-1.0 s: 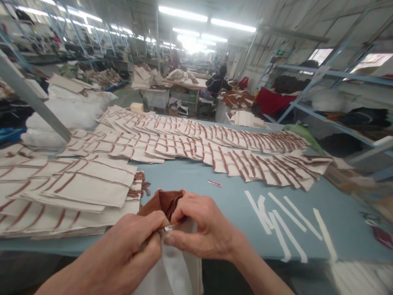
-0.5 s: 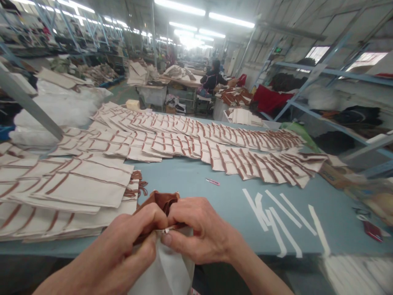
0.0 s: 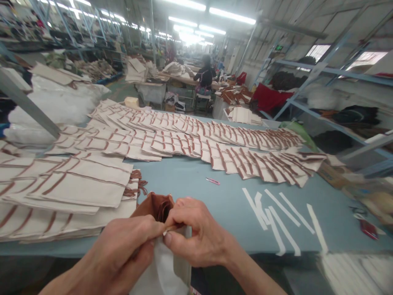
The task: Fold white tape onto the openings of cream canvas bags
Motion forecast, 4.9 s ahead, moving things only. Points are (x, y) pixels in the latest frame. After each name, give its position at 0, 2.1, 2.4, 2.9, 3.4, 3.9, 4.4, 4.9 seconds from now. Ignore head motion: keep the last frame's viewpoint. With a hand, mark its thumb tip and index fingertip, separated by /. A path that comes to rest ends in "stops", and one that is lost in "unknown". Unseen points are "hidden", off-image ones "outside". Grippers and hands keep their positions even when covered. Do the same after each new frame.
cream canvas bag with brown lining: (162, 252) (160, 218) (159, 214) (155, 207) (150, 214) (154, 213) (158, 213) (165, 206)
right hand: (168, 237)/(175, 244) (162, 205)/(165, 209) (162, 203)/(165, 208) (161, 198)/(164, 205) (151, 202)/(154, 213) (153, 218)/(167, 212) (159, 234)/(178, 209) (169, 209)/(188, 215)

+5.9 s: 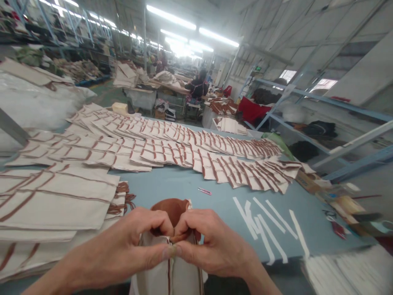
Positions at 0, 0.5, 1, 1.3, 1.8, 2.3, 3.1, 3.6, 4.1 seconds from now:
cream canvas bag with brown lining: (168, 256) (166, 282) outside outside outside outside outside outside outside
left hand: (170, 245)/(160, 250) (175, 261)/(168, 276) (167, 272)/(163, 294) (158, 278)/(149, 294) (172, 278)/(149, 294) (162, 279)/outside (160, 267)/(169, 293) (173, 276)/(176, 287) (163, 277)/outside
right hand: (166, 249)/(182, 250) (170, 269)/(183, 267) (167, 294)/(183, 279) (166, 289)/(182, 294) (171, 285)/(182, 290) (180, 291)/outside (184, 283)/(197, 288) (184, 275)/(190, 282) (180, 291)/(190, 284)

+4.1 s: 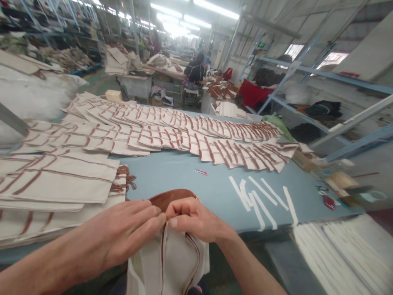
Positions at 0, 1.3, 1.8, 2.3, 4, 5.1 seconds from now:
cream canvas bag with brown lining: (167, 247) (159, 229) (160, 227) (154, 232) (157, 217) (160, 230)
left hand: (150, 219)/(156, 236) (163, 218)/(150, 232) unknown
right hand: (164, 229)/(175, 226) (165, 220)/(172, 235) (168, 223)/(174, 234) (168, 220)/(165, 233) (174, 207)/(183, 212) (165, 216)/(171, 219)

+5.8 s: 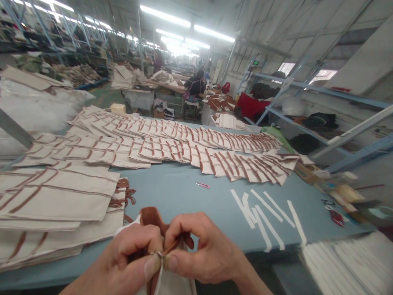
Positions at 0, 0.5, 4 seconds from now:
cream canvas bag with brown lining: (160, 262) (159, 255) (136, 279)
left hand: (160, 252)/(136, 272) (160, 238)/(141, 260) (142, 253)/(131, 271)
right hand: (151, 271)/(173, 258) (164, 236)/(167, 244) (158, 276)/(155, 285)

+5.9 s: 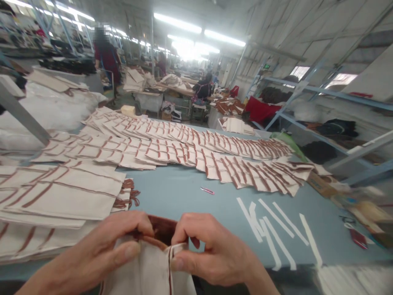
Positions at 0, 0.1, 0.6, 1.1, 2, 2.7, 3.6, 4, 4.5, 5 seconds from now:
cream canvas bag with brown lining: (154, 264) (154, 266) (173, 272) (177, 253) (166, 287) (168, 276) (171, 282) (171, 286) (171, 287) (172, 289)
left hand: (139, 244)/(145, 251) (157, 255)/(155, 261) (169, 241)/(161, 258) (170, 232)/(163, 250) (162, 277)/outside (166, 267)/(150, 285) (165, 270)/(152, 293) (170, 279)/(155, 293) (172, 283)/(154, 292) (171, 280)/outside
right hand: (156, 272)/(177, 263) (150, 286)/(174, 271) (163, 262)/(186, 242) (166, 252)/(179, 234) outside/(172, 280) (165, 283)/(175, 274) (169, 281)/(183, 288) (168, 279)/(184, 285) (169, 281)/(182, 287) (170, 278)/(178, 289)

